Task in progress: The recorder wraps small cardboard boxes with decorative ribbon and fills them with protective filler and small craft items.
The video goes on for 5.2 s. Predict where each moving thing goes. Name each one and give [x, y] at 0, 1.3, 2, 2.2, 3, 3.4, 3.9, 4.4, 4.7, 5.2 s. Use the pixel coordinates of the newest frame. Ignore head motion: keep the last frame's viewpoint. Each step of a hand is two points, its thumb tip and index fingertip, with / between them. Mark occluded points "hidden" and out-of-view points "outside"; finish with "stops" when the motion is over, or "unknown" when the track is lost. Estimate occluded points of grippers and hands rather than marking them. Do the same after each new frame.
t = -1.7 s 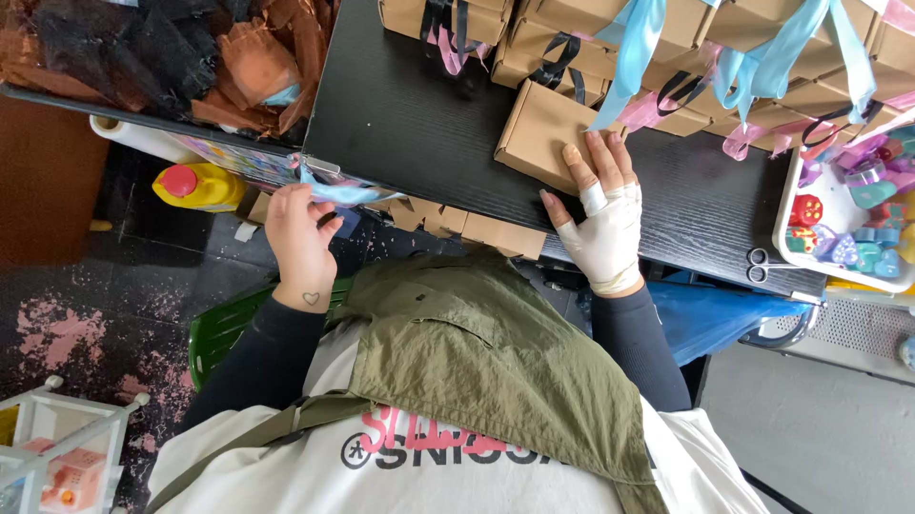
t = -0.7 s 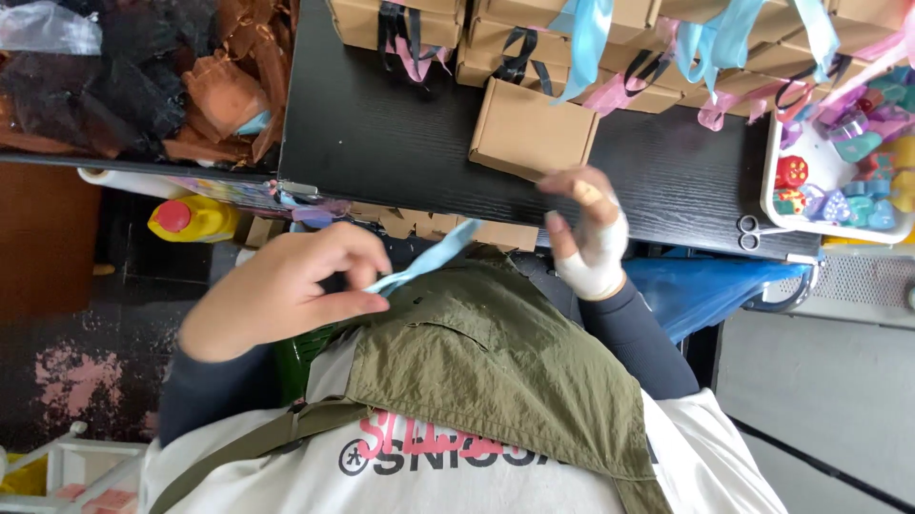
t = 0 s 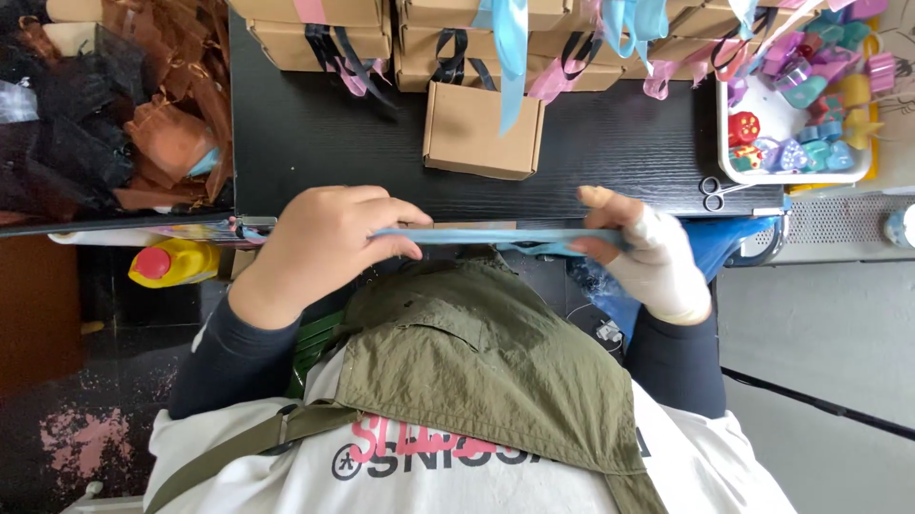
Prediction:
small brown cardboard box: [482, 130] [485, 170] [498, 227] [486, 230] [468, 211] [460, 182] [504, 181] [504, 181] [504, 181] [484, 179]
light blue satin ribbon: [486, 236] [453, 218] [518, 217] [538, 217] [524, 220] [540, 193] [556, 188] [515, 212] [519, 177] [515, 207]
left hand: [421, 254]/[421, 223] [444, 223]/[462, 196] [479, 220]/[481, 179] [463, 207]/[474, 172] [438, 185]/[452, 156] [435, 161]/[410, 113] [460, 165]/[416, 94] [542, 234]/[591, 150] [551, 218]/[581, 105] [482, 261]/[445, 119]
right hand: [574, 246]/[585, 196] [492, 239]/[553, 164] [529, 218]/[518, 152] [551, 207]/[534, 147] [544, 230]/[538, 153] [605, 202]/[612, 132] [606, 193]/[632, 131] [502, 227]/[510, 185] [504, 198]/[502, 191] [485, 241]/[471, 241]

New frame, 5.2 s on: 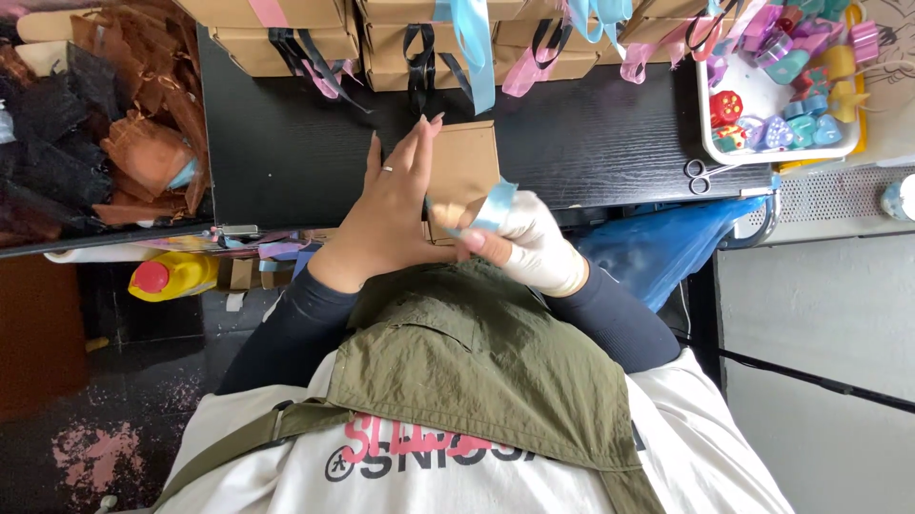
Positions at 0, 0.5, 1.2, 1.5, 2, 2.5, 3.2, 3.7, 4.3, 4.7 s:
small brown cardboard box: [463, 178] [467, 187] [466, 196] [467, 194] [471, 181] [474, 181] [480, 190] [495, 196] [514, 198] [516, 198]
light blue satin ribbon: [495, 206] [495, 169] [519, 183] [520, 189] [587, 175] [523, 171] [474, 195] [491, 202] [511, 201] [513, 201]
left hand: [471, 261]/[421, 120] [466, 261]/[446, 126] [454, 270]/[498, 199] [455, 268]/[498, 200] [485, 261]/[490, 191] [487, 197]/[503, 181] [482, 187]/[476, 130] [473, 200]/[476, 157] [474, 198]/[484, 166] [477, 201]/[488, 166]
right hand: [467, 241]/[453, 243] [539, 144]/[537, 119] [597, 156]/[602, 142] [635, 194]/[665, 131] [480, 239]/[472, 190] [428, 288]/[416, 254] [485, 157]/[496, 103] [514, 171]/[511, 135] [547, 211]/[576, 178] [550, 220]/[576, 187]

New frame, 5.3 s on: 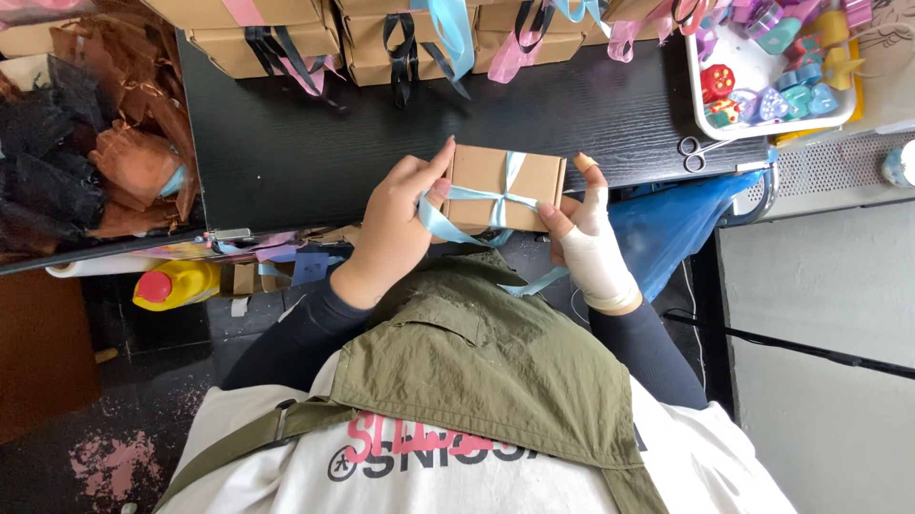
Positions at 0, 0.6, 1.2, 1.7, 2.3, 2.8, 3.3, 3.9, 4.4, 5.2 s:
small brown cardboard box: [503, 190] [525, 194] [527, 218] [517, 223] [539, 183] [538, 189] [634, 150] [634, 188] [496, 190] [462, 181]
light blue satin ribbon: [502, 197] [499, 202] [507, 229] [500, 229] [520, 193] [526, 200] [605, 193] [602, 228] [509, 204] [469, 184]
left hand: [446, 191]/[456, 141] [424, 218]/[443, 211] [429, 267]/[441, 259] [449, 281]/[461, 278] [452, 206]/[476, 210] [479, 240]/[486, 251] [498, 234]/[502, 257] [496, 233]/[492, 264] [447, 204]/[446, 128] [449, 187]/[416, 117]
right hand: [546, 206]/[583, 160] [577, 199]/[581, 159] [590, 209]/[574, 167] [569, 204]/[545, 191] [583, 195]/[557, 193] [585, 200]/[559, 196] [570, 186]/[545, 145] [586, 178]/[566, 189] [568, 191]/[607, 151] [522, 167]/[533, 110]

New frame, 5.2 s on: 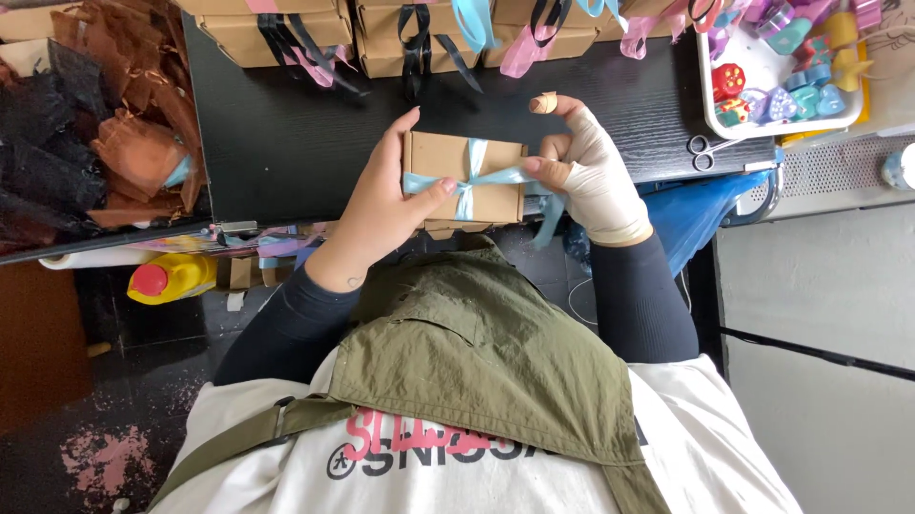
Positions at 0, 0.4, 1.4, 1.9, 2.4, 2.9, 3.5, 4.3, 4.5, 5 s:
small brown cardboard box: [463, 178] [463, 170] [457, 175] [457, 175] [459, 174] [471, 181] [468, 178] [476, 167] [477, 160] [483, 171]
light blue satin ribbon: [470, 181] [471, 169] [484, 175] [459, 164] [465, 162] [472, 156] [479, 149] [477, 135] [480, 154] [485, 171]
left hand: [451, 184]/[417, 113] [453, 172]/[402, 101] [490, 228]/[488, 184] [331, 107]/[328, 95] [467, 185]/[454, 163] [472, 183]/[457, 175] [479, 171]/[467, 172] [478, 155]/[464, 159] [477, 150]/[461, 158] [512, 209]/[471, 170]
right hand: [525, 165]/[537, 107] [506, 159]/[509, 105] [499, 157]/[489, 113] [501, 157]/[488, 116] [501, 165]/[489, 126] [502, 106]/[518, 66] [530, 149]/[557, 134] [494, 180]/[504, 160] [502, 223]/[507, 171] [555, 189]/[560, 148]

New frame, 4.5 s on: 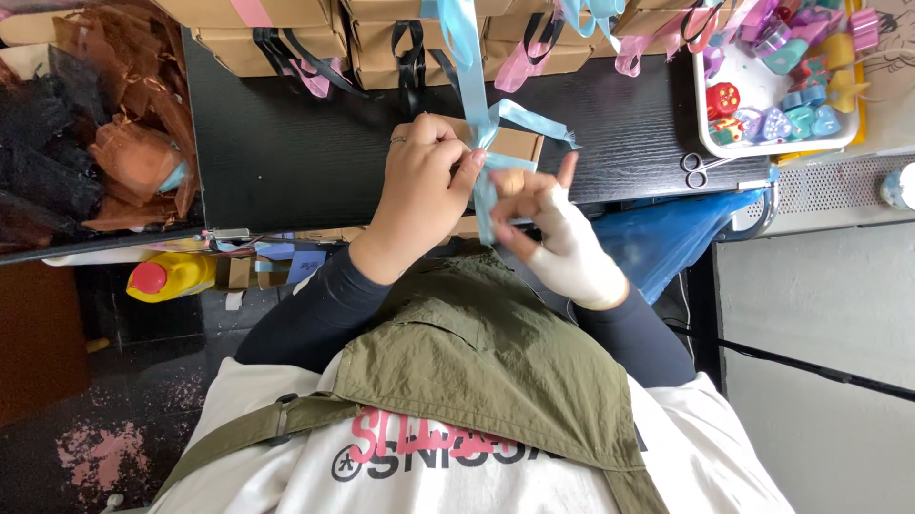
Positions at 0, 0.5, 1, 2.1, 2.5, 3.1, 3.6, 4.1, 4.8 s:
small brown cardboard box: [482, 166] [487, 176] [460, 171] stops
light blue satin ribbon: [485, 160] [489, 176] [463, 175] [466, 177] [461, 177] [455, 177] stops
left hand: [482, 155]/[466, 163] [516, 214]/[475, 175] [449, 208]/[429, 137] [421, 182]/[397, 187] [418, 179]/[391, 182] [450, 267]/[430, 254] [440, 206]/[413, 209] [392, 176]/[406, 221] [401, 207]/[410, 224]
right hand: [505, 228]/[511, 176] [558, 195]/[564, 155] [486, 212]/[525, 175] [501, 175]/[506, 163] [504, 201]/[479, 190] [497, 200]/[474, 189] [500, 196]/[480, 187] [499, 193]/[475, 181] [509, 190]/[487, 187]

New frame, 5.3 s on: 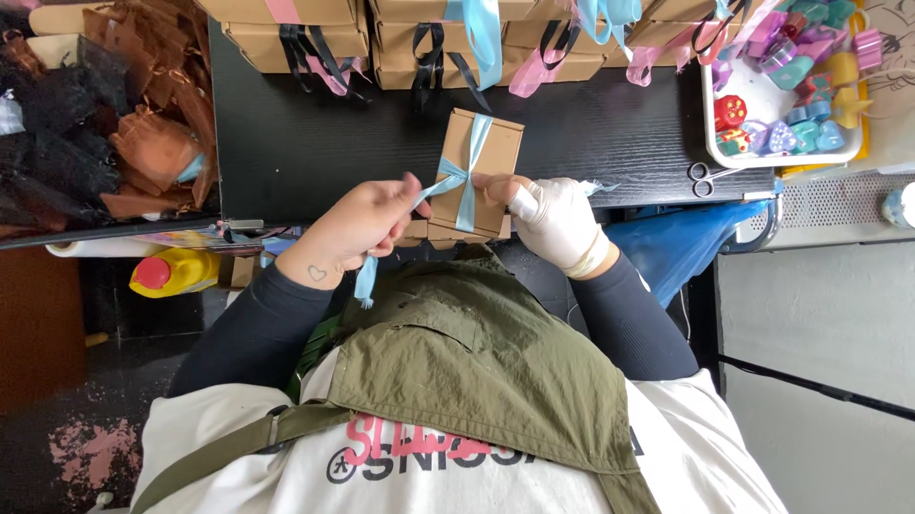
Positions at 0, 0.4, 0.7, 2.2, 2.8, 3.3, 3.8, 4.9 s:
light blue satin ribbon: [460, 177] [460, 175] [462, 182] [479, 182] [478, 185] [482, 189] [476, 180] [489, 207]
left hand: [413, 183]/[417, 209] [412, 179]/[420, 196] [452, 202]/[458, 183] [467, 174]/[450, 166] [467, 177]/[450, 170] [473, 181]/[468, 170] [485, 190]/[469, 104] [488, 198]/[495, 197]
right hand: [518, 195]/[497, 191] [512, 194]/[496, 189] [513, 195]/[494, 189] [548, 175]/[539, 154] [504, 196]/[529, 139] [550, 185]/[545, 134] [470, 208]/[519, 126] [509, 190]/[547, 152]

